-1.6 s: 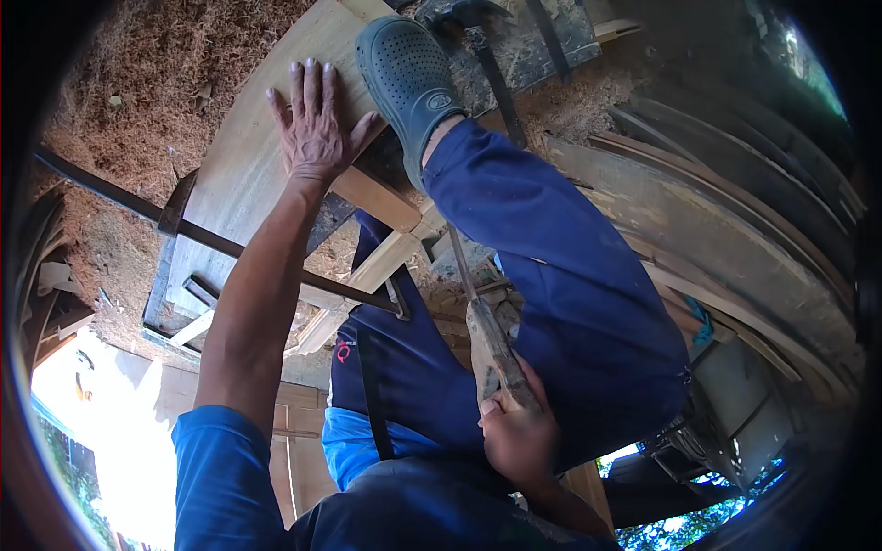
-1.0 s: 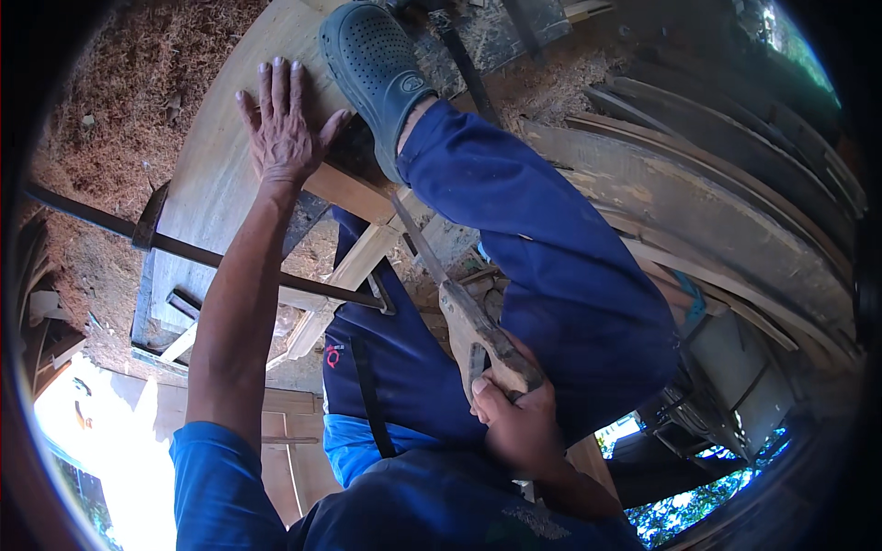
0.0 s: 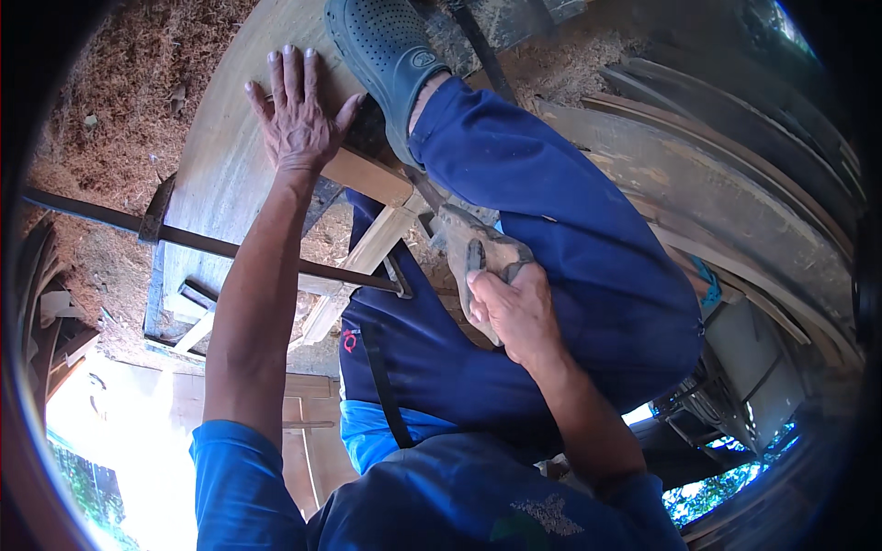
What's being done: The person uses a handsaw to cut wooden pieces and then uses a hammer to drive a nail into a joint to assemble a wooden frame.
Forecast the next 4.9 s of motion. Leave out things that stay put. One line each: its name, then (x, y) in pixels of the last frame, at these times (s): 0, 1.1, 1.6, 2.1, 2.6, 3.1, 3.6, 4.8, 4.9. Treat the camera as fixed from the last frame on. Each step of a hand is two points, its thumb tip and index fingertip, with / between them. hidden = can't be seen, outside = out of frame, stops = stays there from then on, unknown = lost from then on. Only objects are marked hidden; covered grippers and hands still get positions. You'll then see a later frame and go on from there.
handsaw with wooden handle: (459, 234) (449, 236) (438, 217) (448, 241) (449, 247) (448, 215) (448, 250) (482, 328) (454, 331)
right hand: (471, 286)/(475, 290) (447, 273)/(451, 287) (435, 254)/(442, 272) (447, 268)/(450, 287) (450, 275)/(443, 277) (452, 262)/(451, 267) (449, 274)/(447, 285) (520, 403)/(520, 346) (492, 391)/(473, 333)

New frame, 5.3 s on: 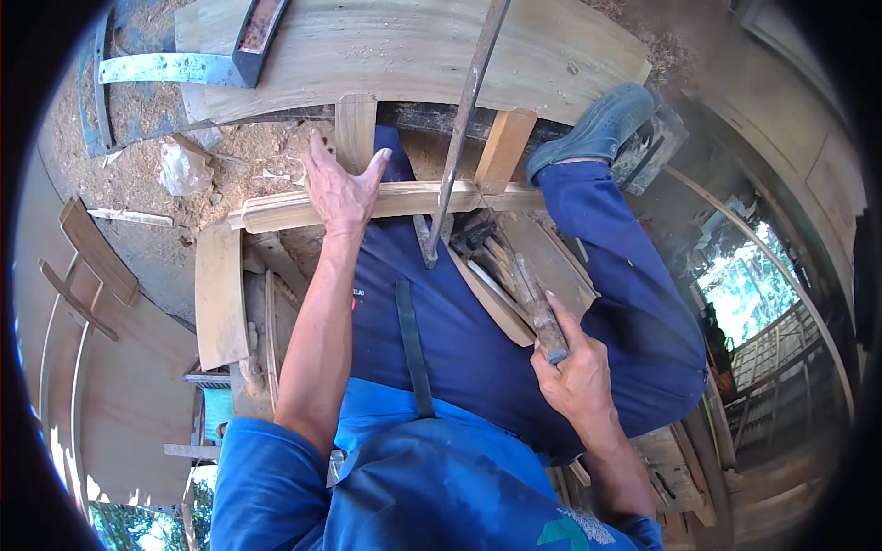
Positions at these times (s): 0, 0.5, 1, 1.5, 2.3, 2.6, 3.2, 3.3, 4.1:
handsaw with wooden handle: (528, 285) (525, 284) (504, 242) (499, 237) (510, 247) (501, 246) (489, 219) (506, 247) (489, 213)
left hand: (370, 148)/(311, 131) (385, 150)/(335, 133) (384, 150)/(334, 134) (378, 153)/(329, 136) (379, 154)/(326, 137) (373, 153)/(320, 136) (373, 150)/(318, 135) (373, 151)/(318, 138) (373, 143)/(316, 130)
right hand: (541, 351)/(556, 294) (541, 344)/(555, 288) (522, 312)/(533, 257) (517, 298)/(525, 245) (527, 303)/(535, 250) (513, 307)/(524, 252) (498, 273)/(514, 226) (514, 301)/(524, 248) (497, 266)/(509, 219)

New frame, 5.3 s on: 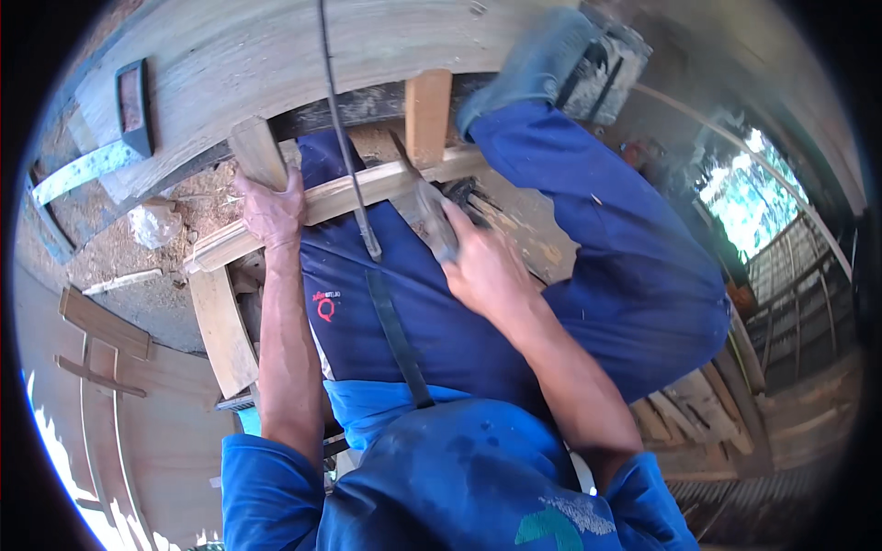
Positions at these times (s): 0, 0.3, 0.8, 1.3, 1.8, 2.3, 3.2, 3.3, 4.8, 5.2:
handsaw with wooden handle: (430, 204) (425, 192) (424, 193) (433, 209) (447, 227) (433, 204) (609, 347) (584, 344) (360, 298) (338, 282)
left hand: (296, 165)/(241, 176) (297, 160)/(240, 166) (296, 157)/(240, 165) (298, 165)/(241, 171) (298, 161)/(245, 166) (299, 160)/(244, 163) (257, 176)/(252, 171) (247, 176)/(245, 172) (293, 43)/outside (306, 51)/outside
right hand: (457, 272)/(458, 218) (453, 235)/(450, 183) (440, 239)/(449, 188) (460, 269)/(466, 209) (472, 294)/(476, 230) (453, 262)/(459, 206) (600, 480)/(621, 439) (583, 476)/(608, 429) (369, 365)/(361, 380) (338, 356)/(338, 379)

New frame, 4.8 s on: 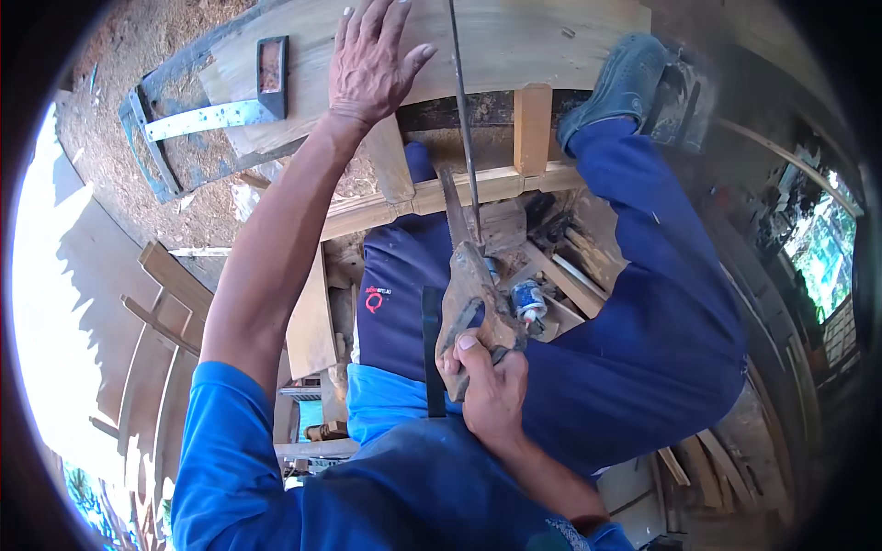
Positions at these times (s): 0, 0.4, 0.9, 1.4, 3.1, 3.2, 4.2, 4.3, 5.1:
handsaw with wooden handle: (469, 275) (451, 259) (438, 263) (432, 232) (430, 219) (436, 221) (429, 222) (429, 219) (430, 253)
left hand: (427, 58)/(414, 14) (435, 68)/(419, 15) (433, 70)/(420, 19) (435, 71)/(420, 20) (418, 66)/(409, 15) (419, 65)/(412, 15) (420, 74)/(411, 23) (429, 70)/(420, 20) (400, 183)/(369, 186)
right hand: (465, 337)/(454, 352) (439, 324)/(433, 346) (419, 318)/(428, 301) (414, 290)/(411, 306) (419, 286)/(415, 301) (414, 287)/(412, 298) (413, 271)/(410, 287) (407, 261)/(403, 272) (421, 293)/(420, 308)

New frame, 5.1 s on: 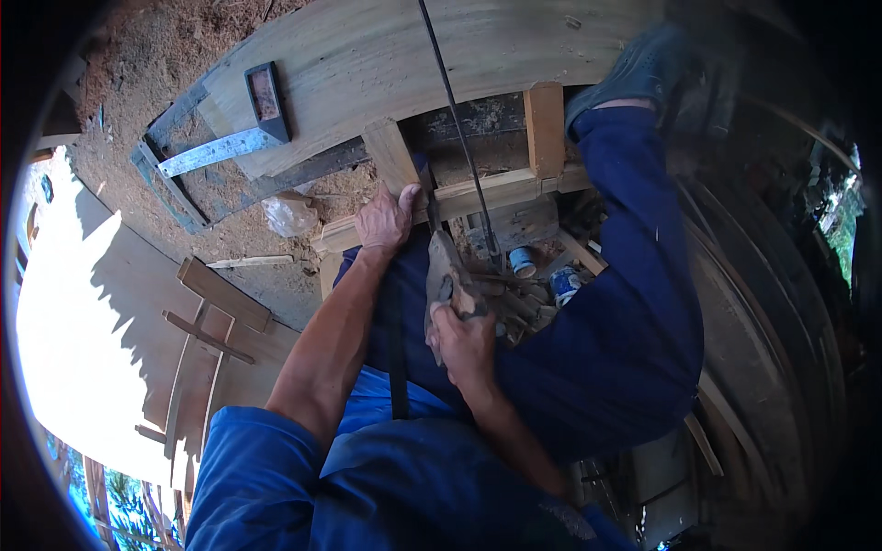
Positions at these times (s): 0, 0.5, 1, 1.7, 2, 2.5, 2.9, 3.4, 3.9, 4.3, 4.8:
handsaw with wooden handle: (445, 262) (444, 245) (508, 408) (492, 325) (457, 299) (461, 309) (834, 268) (703, 266) (724, 118) (701, 75) (685, 62)
claw hammer: hidden hidden hidden hidden hidden hidden (679, 102) (679, 102) (679, 102) (679, 102) (673, 83)
left hand: (417, 189)/(389, 193) (419, 187)/(392, 191) (417, 179)/(390, 184) (409, 214)/(396, 192) (404, 212)/(381, 201) (423, 207)/(401, 197) (424, 205)/(420, 175) (419, 209)/(399, 177) (453, 80)/(443, 51) outside outside
right hand: (439, 302)/(438, 318) (431, 290)/(430, 307) (501, 474)/(496, 463) (501, 436)/(522, 382) (463, 400)/(470, 347) (463, 409)/(473, 362) (779, 374)/(834, 349) (692, 306)/(707, 306) (695, 162)/(728, 144) (679, 124)/(698, 101) (667, 105)/(671, 105)

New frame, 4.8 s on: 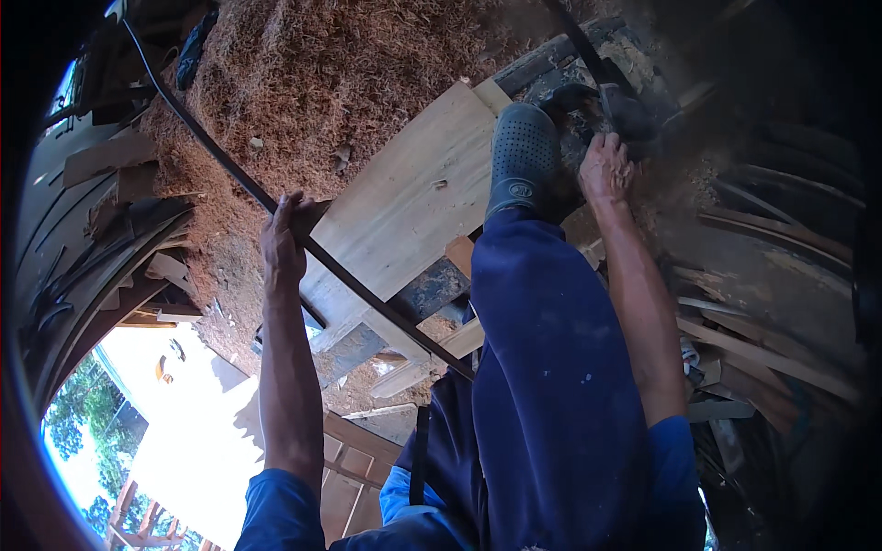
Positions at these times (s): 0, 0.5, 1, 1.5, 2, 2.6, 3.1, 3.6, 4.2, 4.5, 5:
handsaw with wooden handle: (611, 85) (611, 85) (611, 85) (611, 85) (611, 85) (611, 85) (611, 85) (611, 85) (611, 85) (611, 85) (572, 86)
claw hammer: (582, 124) (605, 177) (552, 375) (535, 353) (601, 174) (292, 173) (347, 94) (662, 262) (632, 94) (627, 95) (644, 144)
left hand: (284, 195)/(298, 195) (266, 187)/(284, 189) (265, 185)/(277, 193) (276, 200)/(281, 201) (283, 222)/(315, 223) (308, 231)/(352, 257) (295, 224)/(342, 249) (393, 256)/(351, 234) (431, 232)/(391, 163) (413, 222)/(379, 159) (402, 212)/(374, 158)
right hand: (595, 149)/(602, 143) (603, 167)/(589, 181) (561, 356)/(558, 359) (541, 335)/(536, 342) (591, 164)/(581, 170) (302, 173)/(308, 175) (340, 103)/(347, 94) (637, 255)/(641, 258) (624, 115)/(634, 105) (596, 127)/(615, 106) (592, 124)/(595, 107)

